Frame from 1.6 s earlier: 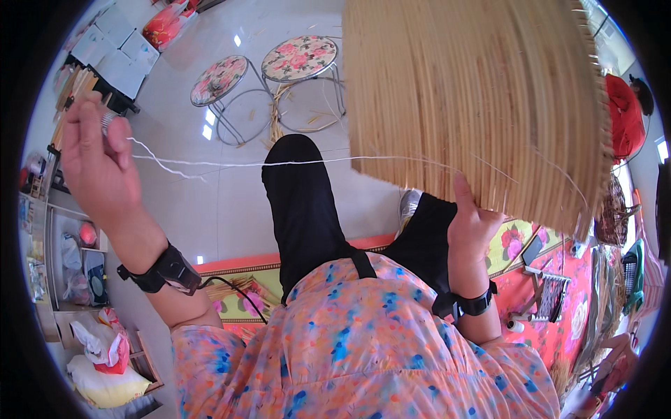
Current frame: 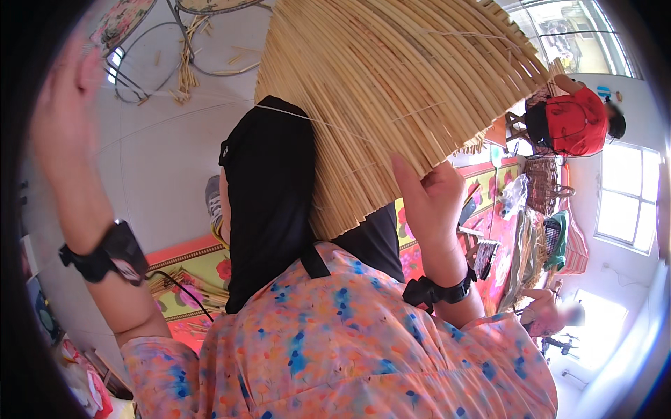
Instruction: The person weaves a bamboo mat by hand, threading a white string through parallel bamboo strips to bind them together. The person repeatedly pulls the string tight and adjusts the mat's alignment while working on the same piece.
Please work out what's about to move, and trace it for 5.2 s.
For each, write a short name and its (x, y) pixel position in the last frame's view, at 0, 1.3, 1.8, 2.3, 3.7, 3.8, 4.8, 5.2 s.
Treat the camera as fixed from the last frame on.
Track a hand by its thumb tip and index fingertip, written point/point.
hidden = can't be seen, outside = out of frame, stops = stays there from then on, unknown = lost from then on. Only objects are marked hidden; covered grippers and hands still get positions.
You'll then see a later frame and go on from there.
two-layer bamboo strip mat: (383, 79) (395, 81) (398, 81) (333, 45) (334, 43) (332, 42) (318, 34) (305, 32)
needle with white string: hidden (277, 119) (275, 118) (298, 160) hidden hidden hidden hidden
right hand: (392, 157)/(397, 152) (396, 171)/(404, 163) (387, 172)/(399, 161) (331, 200)/(363, 146) (339, 199)/(350, 150) (338, 201)/(348, 152) (337, 232)/(339, 160) (328, 236)/(350, 160)

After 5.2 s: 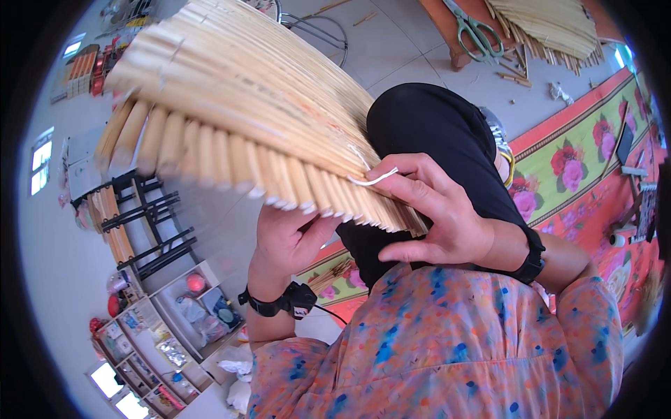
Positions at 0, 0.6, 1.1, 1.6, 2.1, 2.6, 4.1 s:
two-layer bamboo strip mat: (252, 110) (382, 72) (387, 55) (377, 69) (260, 110) (257, 107) (258, 105)
left hand: (335, 217)/(337, 195) (358, 186)/(373, 162) (356, 181)/(374, 163) (339, 182)/(351, 169) (310, 204)/(313, 195) (298, 206)/(290, 178) (296, 214)/(302, 189)
right hand: (386, 251)/(370, 180) (424, 203)/(415, 140) (433, 204)/(427, 144) (419, 211)/(405, 155) (379, 234)/(363, 184) (373, 245)/(361, 191) (387, 234)/(370, 190)

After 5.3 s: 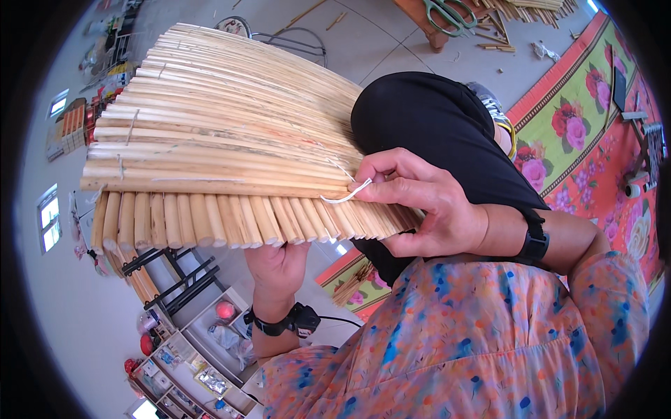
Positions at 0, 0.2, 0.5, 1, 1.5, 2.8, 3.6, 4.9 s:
two-layer bamboo strip mat: (231, 131) (232, 129) (233, 130) (238, 124) (238, 127) (229, 149) (253, 123) (258, 161)
left hand: (310, 229)/(297, 203) (312, 225)/(299, 200) (312, 218)/(301, 199) (309, 213)/(296, 197) (314, 220)/(297, 194) (314, 234)/(287, 202) (224, 206)/(205, 180) (277, 250)/(267, 237)
right hand: (386, 238)/(356, 197) (387, 238)/(357, 196) (386, 236)/(359, 195) (391, 232)/(356, 192) (388, 235)/(354, 197) (369, 262)/(341, 192) (370, 221)/(338, 171) (328, 147)/(339, 124)

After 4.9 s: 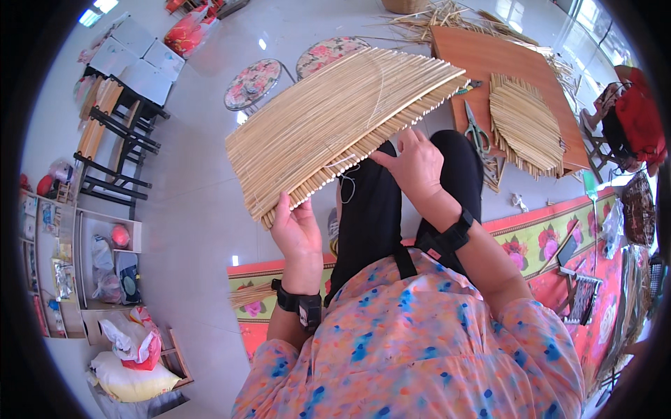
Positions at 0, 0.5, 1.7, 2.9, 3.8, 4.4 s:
two-layer bamboo strip mat: (335, 124) (355, 132) (372, 132) (371, 133) (378, 123) (377, 129)
needle with white string: (347, 186) hidden (398, 167) (362, 145) (394, 165) (395, 165)
left hand: (279, 191)/(272, 179) (348, 213)/(364, 208) (397, 180)/(398, 173) (384, 172)/(389, 164) (387, 154)/(392, 156) (377, 156)/(384, 156)
right hand: (378, 156)/(398, 148) (386, 157)/(394, 149) (407, 169)/(424, 155) (409, 168)/(426, 157) (412, 166)/(429, 155) (418, 175)/(433, 168)

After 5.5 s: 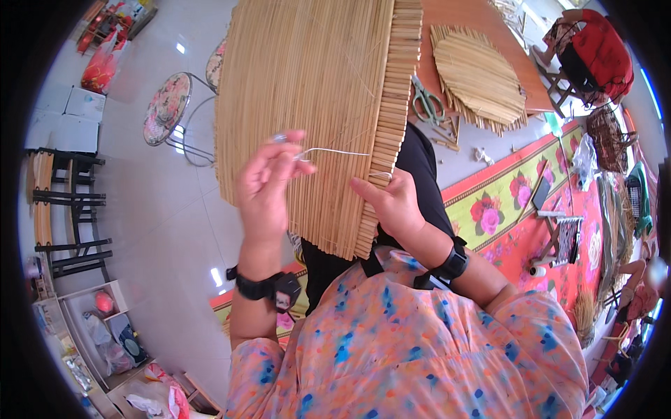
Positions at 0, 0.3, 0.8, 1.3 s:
two-layer bamboo strip mat: (315, 105) (368, 51) (386, 112) (381, 143)
needle with white string: (323, 150) (296, 201) (293, 239) (340, 207)
left hand: (282, 151)/(293, 144) (155, 212)/(165, 190) (206, 216)/(207, 196) (325, 193)/(333, 177)
right hand: (351, 180)/(349, 169) (405, 155)/(408, 136) (426, 170)/(435, 163) (419, 163)/(428, 152)

